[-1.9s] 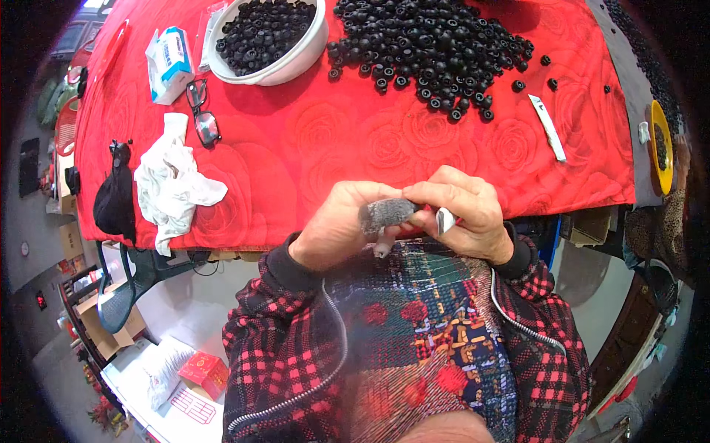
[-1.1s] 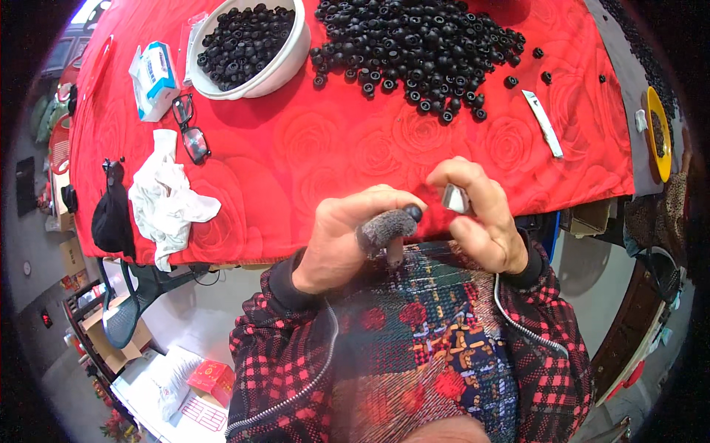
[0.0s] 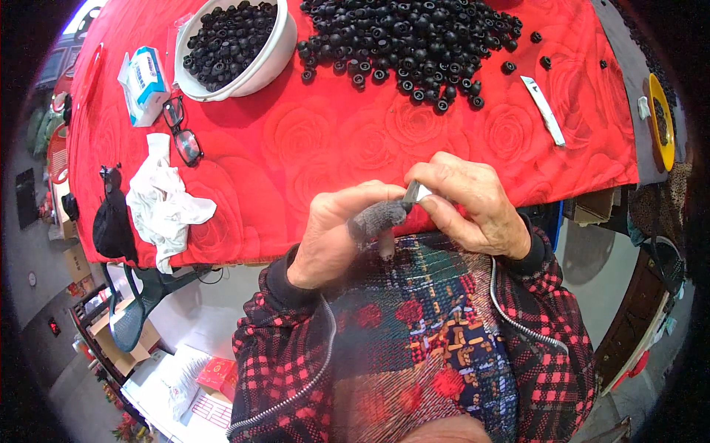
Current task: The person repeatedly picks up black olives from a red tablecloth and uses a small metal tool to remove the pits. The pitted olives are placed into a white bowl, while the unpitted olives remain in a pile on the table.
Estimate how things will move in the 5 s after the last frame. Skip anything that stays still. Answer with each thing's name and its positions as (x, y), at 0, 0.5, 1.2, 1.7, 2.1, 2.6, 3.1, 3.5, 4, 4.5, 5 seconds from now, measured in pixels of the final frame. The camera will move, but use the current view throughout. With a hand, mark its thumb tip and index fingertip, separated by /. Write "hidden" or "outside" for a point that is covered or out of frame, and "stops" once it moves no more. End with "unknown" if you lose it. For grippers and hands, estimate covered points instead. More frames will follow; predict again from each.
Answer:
small metal blade with white wrapped handle: (416, 193) (416, 189) (426, 223) (433, 186) (447, 231) (443, 185) (411, 185) (410, 189) (412, 192) (427, 204) (438, 154)
small black olive-like piece: (405, 206) (405, 203) (376, 165) (397, 187) (405, 213) (397, 198) (397, 201) (398, 203) (398, 193) (401, 184) hidden
left hand: (390, 212)/(408, 196) (388, 205)/(408, 193) (362, 168)/(389, 159) (380, 194)/(382, 180) (387, 207)/(408, 207) (388, 210)/(400, 191) (387, 212)/(400, 193) (382, 210)/(398, 195) (380, 198)/(394, 183) (370, 186)/(398, 188) (190, 71)/(182, 56)
right hand: (424, 202)/(415, 180) (423, 198)/(413, 180) (425, 236)/(417, 225) (395, 203)/(393, 176) (403, 235)/(393, 202) (441, 202)/(430, 170) (420, 197)/(411, 176) (419, 198)/(408, 178) (421, 199)/(410, 184) (405, 199)/(399, 171) (417, 149)/(426, 143)

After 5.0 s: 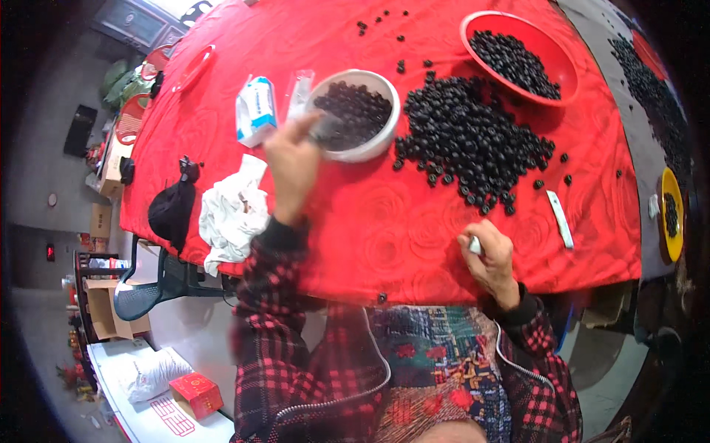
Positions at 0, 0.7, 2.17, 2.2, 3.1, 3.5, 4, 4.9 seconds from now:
small metal blade with white wrapped handle: (475, 245) (464, 251) (474, 309) (474, 309) (457, 260) (458, 261) (457, 262) (457, 281)
left hand: (318, 127)/(314, 111) (439, 186)/(432, 177) (441, 274)/(453, 272) (440, 274)/(452, 270) (435, 271)/(449, 262) (434, 272)/(448, 261) (432, 273)/(445, 262) (432, 261)/(446, 268)
right hand: (461, 238)/(468, 235) (458, 245)/(462, 238) (452, 288)/(459, 274) (452, 288)/(460, 275) (461, 269)/(459, 256) (461, 268)/(458, 258) (459, 270)/(458, 259) (449, 282)/(449, 254)

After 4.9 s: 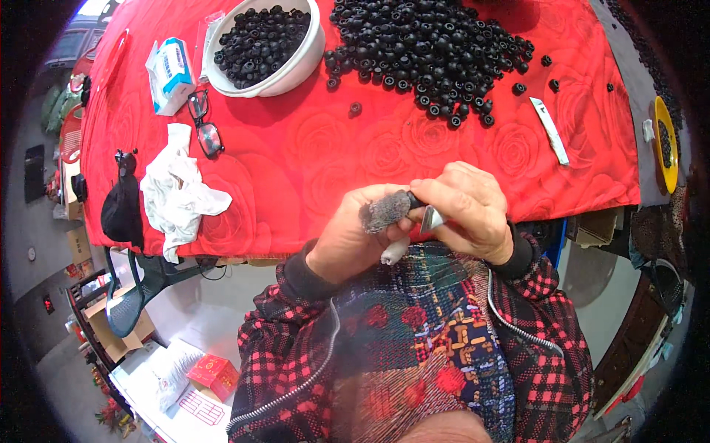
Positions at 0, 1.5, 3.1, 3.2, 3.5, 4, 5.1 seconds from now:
small metal blade with white wrapped handle: (432, 219) (425, 185) (441, 178) (444, 180) (445, 224) (459, 241) (427, 178)
small black olive-like piece: (416, 200) (410, 198) (409, 182) (408, 181) (413, 220) (419, 204) (412, 193)
left hand: (395, 196)/(414, 203) (394, 201)/(413, 188) (394, 193)/(400, 169) (389, 193)/(398, 173) (401, 217)/(413, 221) (406, 200)/(428, 189) (395, 195)/(409, 179)
right hand: (422, 220)/(415, 186) (430, 196)/(426, 177) (410, 195)/(410, 177) (411, 197)/(410, 178) (422, 237)/(411, 212) (418, 218)/(419, 189) (433, 189)/(427, 172)

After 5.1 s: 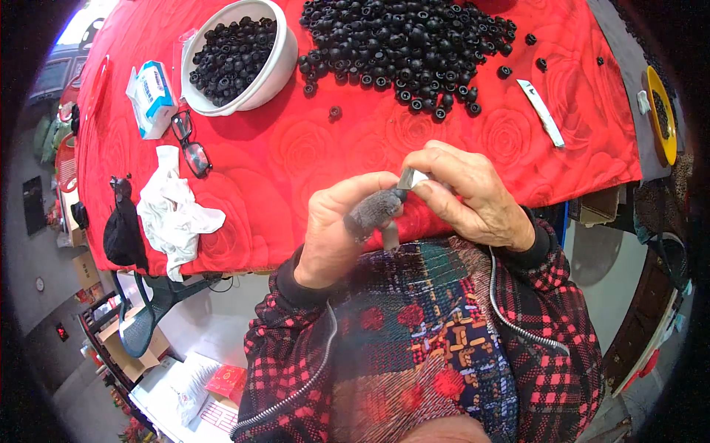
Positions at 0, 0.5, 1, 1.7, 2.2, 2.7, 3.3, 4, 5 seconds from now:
small metal blade with white wrapped handle: (413, 178) (414, 184) (432, 231) (435, 223) (404, 193) (408, 197) (405, 189) (409, 244) (433, 152)
small black olive-like piece: (399, 195) (403, 200) (377, 172) (396, 195) (392, 210) (400, 212) (398, 206) (358, 172) hidden
left hand: (382, 198)/(396, 180) (383, 202)/(401, 186) (356, 167)/(384, 167) (378, 193)/(401, 184) (372, 216)/(392, 195) (381, 214)/(401, 197) (380, 208)/(400, 193) (342, 172)/(371, 172) (197, 84)/(196, 63)
right hand: (420, 189)/(412, 172) (422, 193)/(412, 176) (433, 235)/(420, 219) (395, 213)/(399, 192) (414, 202)/(405, 185) (419, 203)/(405, 186) (417, 196)/(402, 180) (418, 231)/(411, 211) (415, 149)/(418, 140)

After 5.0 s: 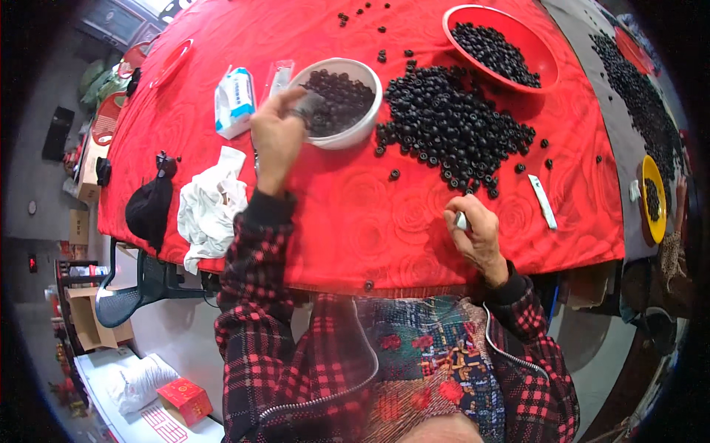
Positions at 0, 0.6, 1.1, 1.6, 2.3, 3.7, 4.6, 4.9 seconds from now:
small metal blade with white wrapped handle: (460, 220) (451, 225) (466, 236) (455, 250) (460, 276) (451, 239) stops
small black olive-like piece: (395, 175) (413, 202) (431, 228) (432, 245) (440, 248) stops
left hand: (304, 110)/(308, 93) (403, 178)/(396, 168) (415, 221)/(433, 223) (417, 239)/(430, 245) (429, 259)/(442, 247) (426, 247)/(440, 237) (423, 247)/(437, 240) (421, 243)/(436, 238)
right hand: (447, 216)/(452, 208) (446, 226)/(448, 210) (441, 236)/(447, 215) (433, 254)/(434, 236) (444, 260)/(447, 237) (455, 248)/(452, 232) (452, 248)/(448, 233) (451, 244)/(447, 232)

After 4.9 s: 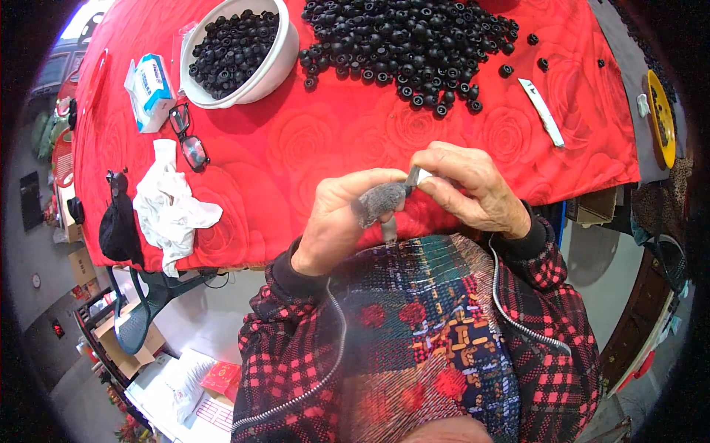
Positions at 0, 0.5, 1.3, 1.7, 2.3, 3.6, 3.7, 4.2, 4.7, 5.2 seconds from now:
small metal blade with white wrapped handle: (418, 176) (418, 184) (435, 204) (429, 158) (419, 164) (424, 163) (446, 163) (432, 204) (450, 249) (461, 247)
small black olive-like piece: hidden hidden hidden hidden hidden hidden (378, 162) (403, 197) (414, 239) (409, 200)
left hand: (384, 193)/(404, 180) (378, 177)/(401, 175) (379, 178)/(404, 179) (173, 72)/(156, 60) (368, 75)/(334, 38) (359, 146)/(365, 141) (362, 156)/(375, 149) (388, 194)/(409, 180) (404, 236)/(414, 238) (398, 211)/(414, 190)
right hand: (425, 187)/(416, 172) (421, 200)/(415, 190) (404, 193)/(409, 176) (420, 157)/(424, 145) (419, 165)/(422, 150) (417, 159)/(421, 148) (418, 168)/(422, 150) (408, 213)/(404, 186) (417, 254)/(406, 230) (428, 225)/(429, 202)

